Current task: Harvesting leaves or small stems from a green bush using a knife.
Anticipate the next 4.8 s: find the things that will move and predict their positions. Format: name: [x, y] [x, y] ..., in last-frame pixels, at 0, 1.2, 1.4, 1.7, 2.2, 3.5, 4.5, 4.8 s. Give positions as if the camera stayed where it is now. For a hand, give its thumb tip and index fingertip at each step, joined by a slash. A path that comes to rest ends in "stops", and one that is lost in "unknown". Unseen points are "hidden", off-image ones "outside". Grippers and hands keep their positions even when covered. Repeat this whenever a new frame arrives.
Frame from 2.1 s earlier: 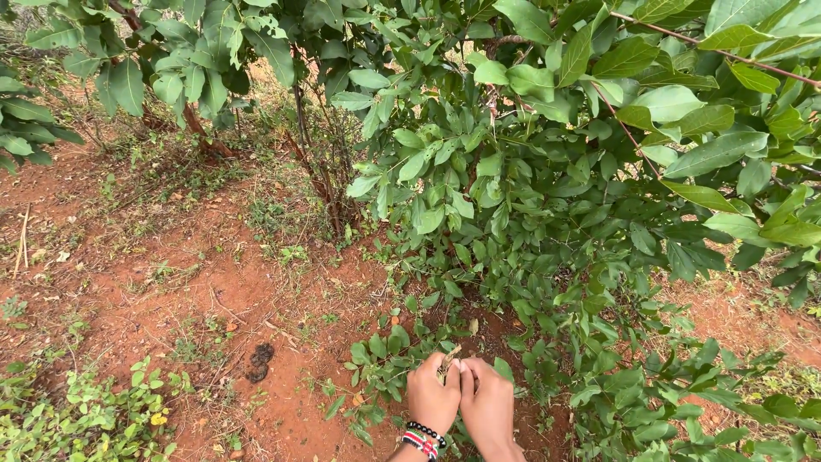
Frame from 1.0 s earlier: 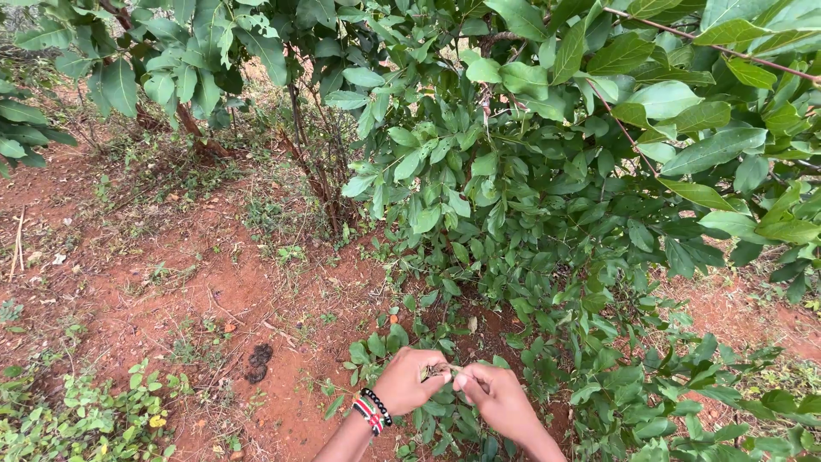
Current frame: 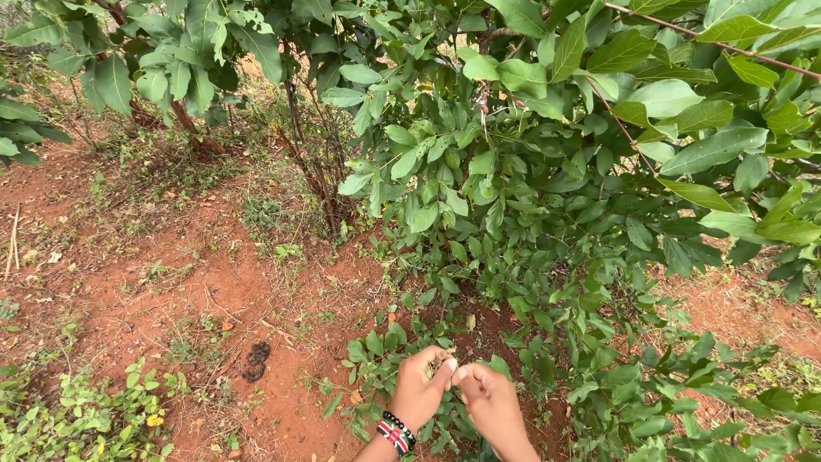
thin brown twig: [436, 366] [422, 372] [388, 359] [381, 355] [422, 367] [427, 373] [428, 402] [426, 405]
left hand: [454, 365]/[454, 371] [445, 368]/[446, 370] [408, 350]/[411, 351] [399, 342]/[404, 341] [439, 360]/[443, 372] [440, 352]/[441, 373] [429, 349]/[441, 377] [427, 344]/[427, 379]
right hand: [461, 379]/[454, 385] [508, 353]/[499, 351] [535, 345]/[526, 344] [536, 348]/[524, 345] [476, 357]/[463, 358] [450, 371]/[450, 365] [433, 385]/[434, 377] [437, 382]/[434, 377]

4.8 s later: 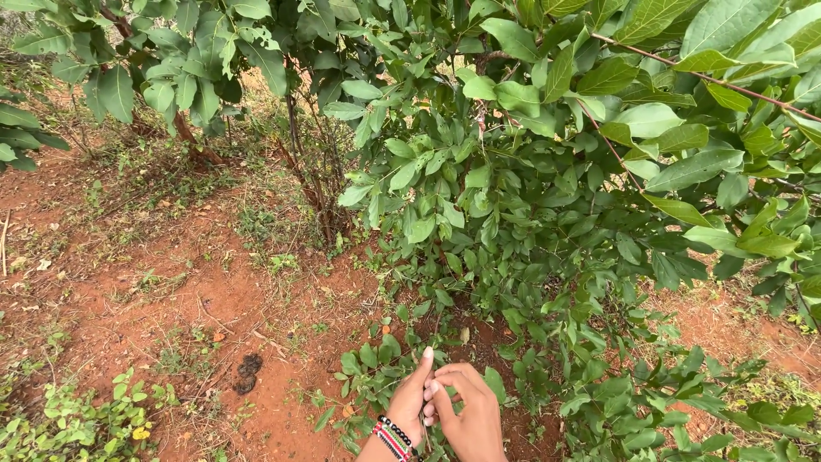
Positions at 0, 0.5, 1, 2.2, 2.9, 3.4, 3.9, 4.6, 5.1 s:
thin brown twig: [425, 411] [427, 413] [430, 410] [471, 333] hidden hidden [509, 246] [507, 250] [500, 251]
sprig of green leaves: [676, 210] [676, 210] [676, 210] [650, 223] [540, 244] [529, 276] [530, 285] [521, 287] [516, 292]
left hand: [426, 350]/[425, 385] [432, 354]/[431, 386] [435, 350]/[433, 381] [487, 293]/[491, 311] [529, 213]/[542, 227] [524, 232]/[531, 237] [532, 241]/[533, 255] [524, 254]/[526, 267] [520, 255]/[522, 272]
right hand: [436, 387]/[433, 383] [445, 378]/[443, 386] [507, 333]/[502, 334] [629, 248]/[637, 243] [539, 276]/[543, 271] [538, 265]/[546, 260] [541, 256]/[553, 264] [545, 245]/[543, 240] [574, 263]/[578, 248]

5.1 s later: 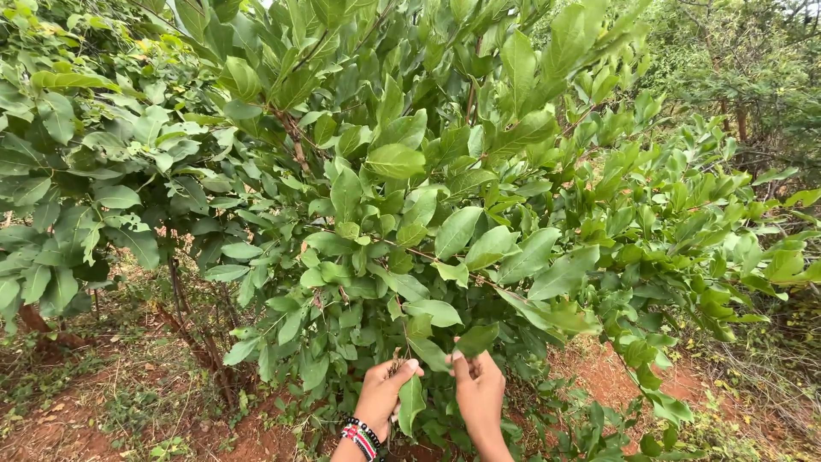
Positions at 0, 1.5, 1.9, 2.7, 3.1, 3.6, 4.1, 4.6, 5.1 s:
thin brown twig: [394, 363] hidden hidden [371, 364] [382, 365] [383, 367] [379, 370] [384, 373] [343, 371]
sprig of green leaves: [410, 400] [404, 410] [413, 413] [391, 402] [394, 407] [398, 410] [393, 417] [400, 415] [371, 405]
left hand: [412, 362]/[418, 377] [407, 381]/[410, 390] [407, 400]/[403, 409] [389, 355]/[388, 364] [400, 362]/[408, 357] [403, 359]/[407, 361] [400, 365]/[403, 366] [400, 365]/[397, 361] [357, 365]/[360, 367]
right hand: [458, 356]/[458, 342] [413, 359]/[417, 359] [407, 362]/[413, 357] [409, 368]/[412, 375] [412, 369]/[407, 388] [414, 367]/[413, 388] [401, 366]/[397, 365] [407, 367]/[406, 387] [419, 362]/[425, 385]

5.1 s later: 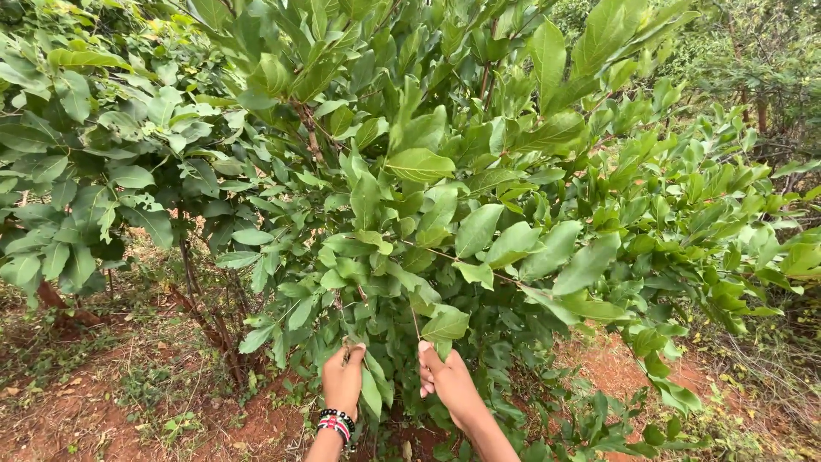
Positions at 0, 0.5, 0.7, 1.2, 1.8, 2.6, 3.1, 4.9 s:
thin brown twig: [346, 352] [382, 324] hidden hidden hidden [364, 363] [358, 385] hidden
sprig of green leaves: [373, 385] [399, 378] [399, 379] [401, 379] [389, 374] [375, 411] [381, 434] outside
left hand: [360, 346]/[363, 349] [402, 315]/[405, 336] [412, 330]/[414, 339] [407, 344]/[413, 352] [392, 340]/[395, 348] [381, 370]/[382, 379] [374, 391]/[380, 401] outside
right hand: [422, 344]/[427, 367] [417, 366]/[419, 348] [421, 372]/[422, 358] [427, 374]/[425, 350] [420, 374]/[419, 357] [435, 332]/[438, 337] [424, 363]/[422, 363] outside

